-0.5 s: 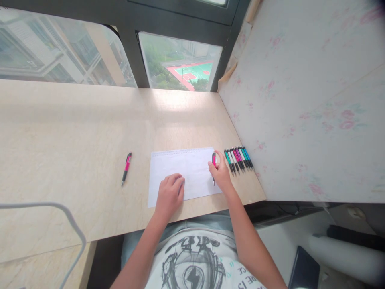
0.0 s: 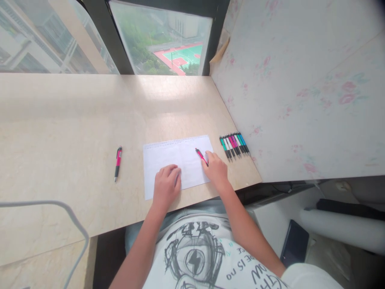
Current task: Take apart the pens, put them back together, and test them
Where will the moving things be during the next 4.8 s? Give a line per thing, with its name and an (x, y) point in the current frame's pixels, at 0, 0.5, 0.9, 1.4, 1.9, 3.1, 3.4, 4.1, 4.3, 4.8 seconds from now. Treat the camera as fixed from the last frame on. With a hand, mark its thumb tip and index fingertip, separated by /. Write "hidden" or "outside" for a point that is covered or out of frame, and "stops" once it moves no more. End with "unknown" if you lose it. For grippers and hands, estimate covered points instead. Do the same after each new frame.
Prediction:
pink and black click pen: (202, 157) (202, 155) (195, 161) (219, 146) (219, 146) (220, 148) stops
pink click pen (barrel): (119, 161) (119, 161) (119, 161) (119, 161) (119, 161) (119, 161) (119, 161) (155, 165) (188, 173) (212, 158)
left hand: (179, 176)/(182, 171) (180, 176)/(182, 171) (179, 176)/(182, 172) (179, 176)/(182, 172) (179, 176)/(182, 172) (178, 179)/(181, 174) (129, 166)/(126, 162) (156, 167)/(156, 163) (189, 177)/(191, 172) (179, 174)/(182, 174)
right hand: (204, 160)/(205, 155) (205, 161)/(204, 158) (202, 166)/(199, 165) (224, 151)/(222, 150) (223, 151)/(223, 152) (205, 164)/(203, 162) (204, 166)/(202, 163) (206, 162)/(202, 161) (195, 165)/(190, 163) (214, 150)/(214, 149)

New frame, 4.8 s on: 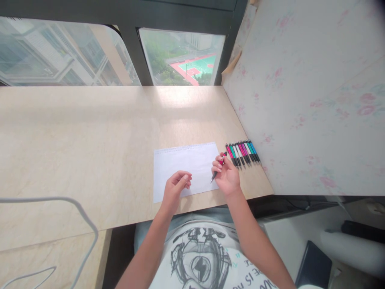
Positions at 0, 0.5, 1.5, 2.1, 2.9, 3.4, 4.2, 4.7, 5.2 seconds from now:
pink click pen (barrel): (221, 164) (226, 166) (225, 164) (225, 166) (191, 173) (189, 173) (192, 174) (185, 173) (183, 174)
left hand: (189, 176)/(191, 177) (192, 179)/(196, 178) (194, 183)/(198, 181) (194, 182)/(197, 181) (199, 178)/(200, 175) (188, 175)/(190, 171) (186, 172)/(189, 171) (182, 172)/(185, 170) (182, 173)/(184, 171)
right hand: (223, 156)/(223, 155) (236, 152)/(231, 167) (232, 153)/(230, 166) (233, 155)/(232, 167) (193, 176)/(190, 169) (204, 166)/(202, 168) (209, 166)/(201, 171) (205, 171)/(203, 171) (204, 169)/(205, 178)

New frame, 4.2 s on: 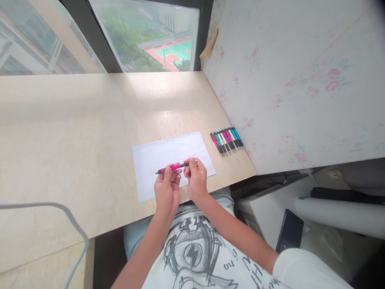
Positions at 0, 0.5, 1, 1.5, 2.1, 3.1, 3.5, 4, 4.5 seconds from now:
pink click pen (barrel): (172, 169) (169, 168) (167, 169) (167, 170) (168, 170) (169, 169) (168, 169) (166, 170) (162, 169)
black pen grip section: hidden hidden hidden hidden hidden hidden hidden (183, 166) (195, 155)
left hand: (169, 167)/(173, 166) (165, 167)/(168, 166) (165, 168)/(167, 166) (165, 168)/(167, 166) (165, 168)/(168, 167) (165, 168)/(168, 167) (165, 168)/(168, 168) (164, 168)/(167, 168) (158, 170)/(161, 167)
right hand: (193, 158)/(186, 164) (189, 164)/(188, 164) (188, 162)/(190, 170) (188, 164)/(189, 171) (188, 167)/(188, 164) (187, 168)/(186, 166) (187, 170)/(184, 163) (192, 166)/(190, 166) (205, 155)/(205, 153)

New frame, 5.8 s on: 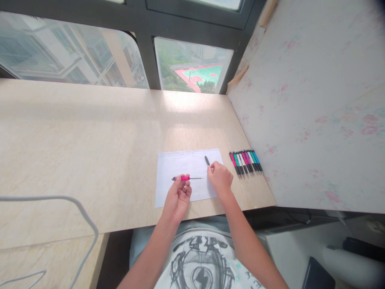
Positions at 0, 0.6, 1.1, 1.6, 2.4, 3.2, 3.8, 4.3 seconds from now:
pink click pen (barrel): (182, 178) (183, 178) (183, 179) (181, 177) (181, 178) (180, 180) (174, 177) (174, 178)
right hand: (210, 167)/(211, 170) (210, 169)/(212, 170) (211, 169)/(213, 171) (211, 168)/(212, 170) (205, 180)/(200, 181) (203, 182)/(200, 184) (206, 177)/(204, 182) (206, 165)/(205, 165)

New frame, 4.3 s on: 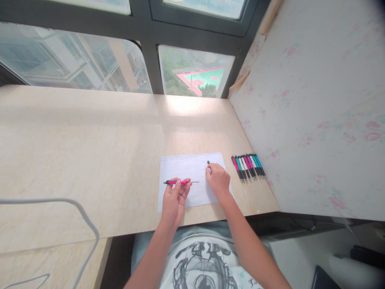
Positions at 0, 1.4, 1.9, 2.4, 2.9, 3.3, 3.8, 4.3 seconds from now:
pink click pen (barrel): (177, 182) (176, 181) (182, 181) (189, 185) (184, 183) (184, 184) (182, 185) (181, 184)
thin ink refill: (194, 182) (204, 168) stops
left hand: (182, 182)/(179, 181) (180, 181)/(179, 181) (187, 182)/(187, 181) (197, 186)/(195, 184) (189, 184)/(187, 183) (189, 185)/(189, 184) (187, 185)/(187, 183) (186, 185)/(187, 183)
right hand: (209, 169)/(208, 169) (208, 176)/(207, 174) (207, 182)/(201, 182) (200, 191)/(199, 183) (206, 181)/(204, 186) (207, 179)/(206, 179) (205, 178)/(203, 177) (205, 169)/(202, 170)

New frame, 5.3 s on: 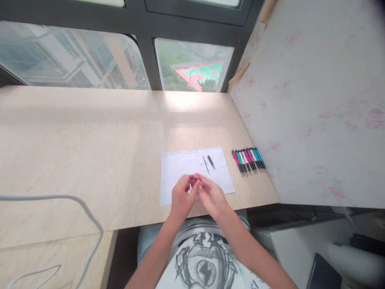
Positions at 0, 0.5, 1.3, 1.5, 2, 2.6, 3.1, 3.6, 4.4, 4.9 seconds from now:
pink click pen (barrel): (194, 180) (198, 177) (196, 163) (197, 164) (197, 165) (197, 163) (197, 163) (197, 163) (198, 161) (187, 172)
left hand: (199, 183)/(197, 184) (196, 181)/(192, 174) (192, 186)/(193, 182) (193, 186)/(194, 182) (193, 187)/(194, 182) (191, 192)/(193, 188) (192, 186)/(194, 182) (197, 196)/(198, 201) (197, 188)/(199, 192) (190, 176)/(191, 175)
right hand: (200, 180)/(196, 176) (200, 184)/(198, 185) (197, 171)/(198, 171) (197, 171)/(199, 171) (197, 171)/(200, 171) (222, 179)/(222, 173) (222, 174)/(221, 169) (214, 187)/(215, 197) (201, 167)/(204, 167) (195, 176)/(194, 175)

